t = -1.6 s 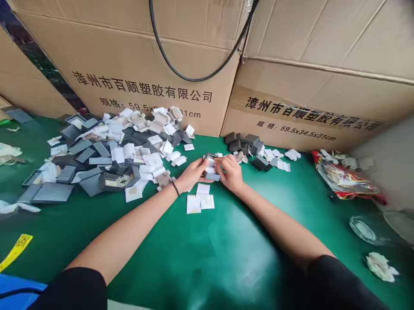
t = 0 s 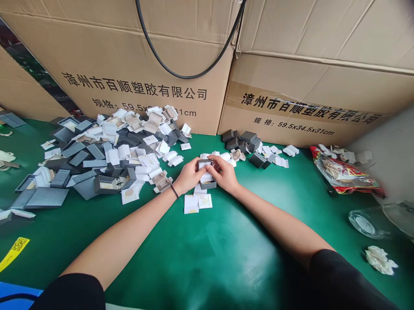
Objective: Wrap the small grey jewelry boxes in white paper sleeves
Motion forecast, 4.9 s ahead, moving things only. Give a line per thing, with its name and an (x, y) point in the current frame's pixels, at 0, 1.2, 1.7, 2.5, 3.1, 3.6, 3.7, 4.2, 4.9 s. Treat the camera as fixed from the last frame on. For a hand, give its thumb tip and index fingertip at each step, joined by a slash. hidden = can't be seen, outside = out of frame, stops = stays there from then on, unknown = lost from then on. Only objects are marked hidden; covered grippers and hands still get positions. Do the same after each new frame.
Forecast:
small grey jewelry box: (207, 173) (192, 166) (190, 164) (186, 161) (184, 159) (191, 165) (192, 167) stops
folded white and beige paper insert: (207, 175) (211, 161) (209, 160) (206, 161) (212, 159) (214, 166) (214, 166) (208, 155) (209, 159)
left hand: (210, 166)/(208, 165) (198, 159)/(202, 156) (195, 157)/(199, 156) (191, 155)/(194, 155) (189, 154)/(195, 151) (197, 158)/(207, 155) (199, 160)/(208, 158) (196, 157)/(202, 153) (198, 158)/(203, 155)
right hand: (208, 166)/(207, 159) (218, 164)/(212, 155) (214, 164)/(210, 153) (211, 166)/(208, 160) (215, 159)/(211, 159) (213, 161)/(210, 166) (214, 159)/(211, 164) (214, 162)/(217, 164) (217, 159)/(217, 162)

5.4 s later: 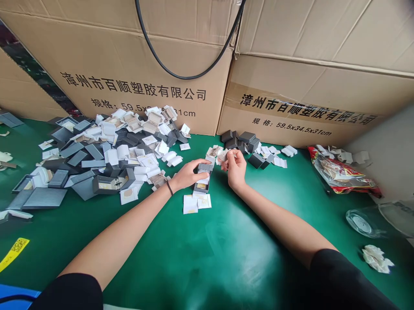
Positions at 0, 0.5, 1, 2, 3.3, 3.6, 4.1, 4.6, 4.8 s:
small grey jewelry box: (203, 177) (209, 169) stops
folded white and beige paper insert: (217, 155) (208, 157) (206, 157) (205, 156) (208, 154) (209, 155) (210, 157) (207, 156) (206, 155)
left hand: (209, 174)/(211, 166) (209, 158)/(209, 157) (209, 159)/(203, 160) (207, 157)/(201, 159) (209, 156)/(207, 153) (209, 157)/(210, 153) (209, 157)/(210, 150) (207, 154)/(210, 149) (206, 153)/(208, 147)
right hand: (230, 151)/(230, 157) (222, 156)/(221, 159) (219, 158)/(216, 158) (215, 160)/(220, 152) (216, 160)/(222, 162) (215, 160)/(221, 162) (220, 156)/(218, 161) (217, 158)/(213, 162) (214, 160)/(212, 163)

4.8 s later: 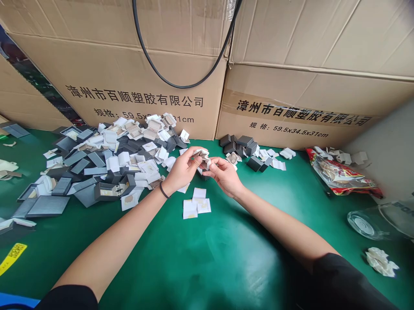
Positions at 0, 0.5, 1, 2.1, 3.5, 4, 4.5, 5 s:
small grey jewelry box: (204, 174) (204, 174) hidden (207, 175) (210, 178) (207, 177) (208, 177) (212, 179)
folded white and beige paper insert: (204, 160) (205, 160) (213, 155) (220, 167) (224, 164) stops
left hand: (204, 158)/(206, 152) (205, 159)/(209, 151) (207, 170)/(206, 165) (204, 179)/(204, 163) (211, 186)/(210, 167) (211, 185)/(209, 166) (210, 184)/(209, 166) (213, 187)/(212, 168)
right hand: (212, 165)/(211, 167) (209, 168)/(210, 163) (214, 160)/(212, 156) (215, 178)/(219, 167) (216, 187)/(212, 176) (218, 187)/(211, 182) (220, 187)/(214, 181) (214, 187)/(213, 174)

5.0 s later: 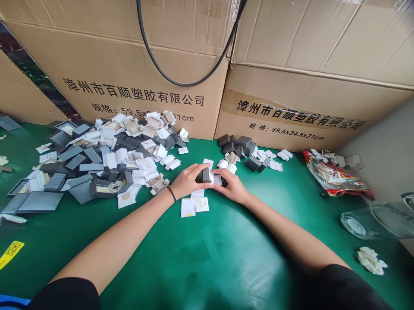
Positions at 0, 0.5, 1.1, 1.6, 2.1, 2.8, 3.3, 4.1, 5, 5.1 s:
small grey jewelry box: (212, 177) (211, 178) (209, 177) (208, 176) (214, 177) (216, 174) (209, 172) (213, 176) (219, 178) (221, 178)
left hand: (211, 186)/(211, 167) (212, 187)/(214, 167) (212, 188)/(214, 168) (215, 186)/(210, 163) (215, 172)/(215, 166) (219, 177)/(220, 170) (212, 173)/(212, 164) (214, 177)/(211, 158) (217, 188)/(220, 164) (219, 191)/(226, 169)
right hand: (213, 186)/(211, 173) (216, 186)/(211, 182) (213, 186)/(213, 187) (212, 188)/(215, 189) (211, 193)/(210, 181) (211, 185)/(214, 179) (221, 174)/(216, 170) (217, 175)/(217, 177) (217, 177)/(217, 176) (219, 177)/(218, 176)

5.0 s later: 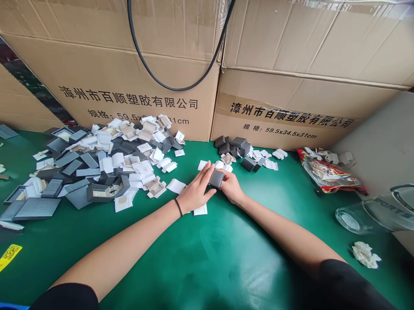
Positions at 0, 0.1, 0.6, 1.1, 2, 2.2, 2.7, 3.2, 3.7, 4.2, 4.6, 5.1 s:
small grey jewelry box: (215, 179) (217, 179) (216, 182) (216, 171) (266, 157) stops
small grey jewelry box: hidden hidden hidden hidden hidden hidden hidden hidden hidden (130, 172) (124, 164) (159, 166)
left hand: (213, 188)/(215, 165) (214, 191)/(220, 170) (210, 187)/(225, 179) (212, 179)/(220, 166) (218, 167)/(224, 155) (179, 175)/(179, 166) (153, 168)/(146, 151) (142, 166)/(134, 153) (150, 172)/(156, 163) (143, 181)/(136, 156) (136, 168)/(126, 157) (151, 161)/(168, 162)
right hand: (213, 178)/(213, 177) (215, 178)/(214, 177) (213, 181)/(215, 179) (217, 178)/(215, 169) (247, 165)/(243, 152) (201, 190)/(197, 174) (196, 178)/(191, 169) (196, 181)/(192, 178) (196, 181)/(192, 178) (196, 181)/(192, 178) (196, 181)/(192, 178) (198, 179)/(193, 175)

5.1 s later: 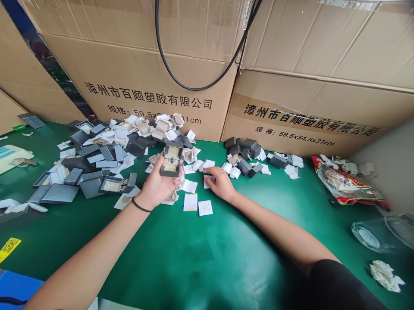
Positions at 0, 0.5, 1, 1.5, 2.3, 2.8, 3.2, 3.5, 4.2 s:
small grey jewelry box: (171, 162) (192, 173) (196, 176) (201, 181) (199, 180) (198, 178) (198, 180) stops
white square paper card: (208, 182) (209, 182) (207, 171) hidden hidden (198, 179) (197, 183) stops
left hand: (165, 157)/(181, 159) (186, 170)/(194, 168) (193, 176)/(198, 174) (198, 181)/(201, 168) (199, 181)/(201, 169) (200, 181)/(200, 168) (200, 181)/(200, 171) (199, 182)/(200, 172) (198, 188)/(200, 175)
right hand: (208, 178)/(203, 174) (211, 177)/(210, 178) (212, 173)/(210, 171) (201, 188)/(198, 188) (204, 187)/(195, 188) (207, 188)/(195, 188) (207, 182)/(198, 177) (204, 184)/(199, 179) (204, 184)/(197, 182)

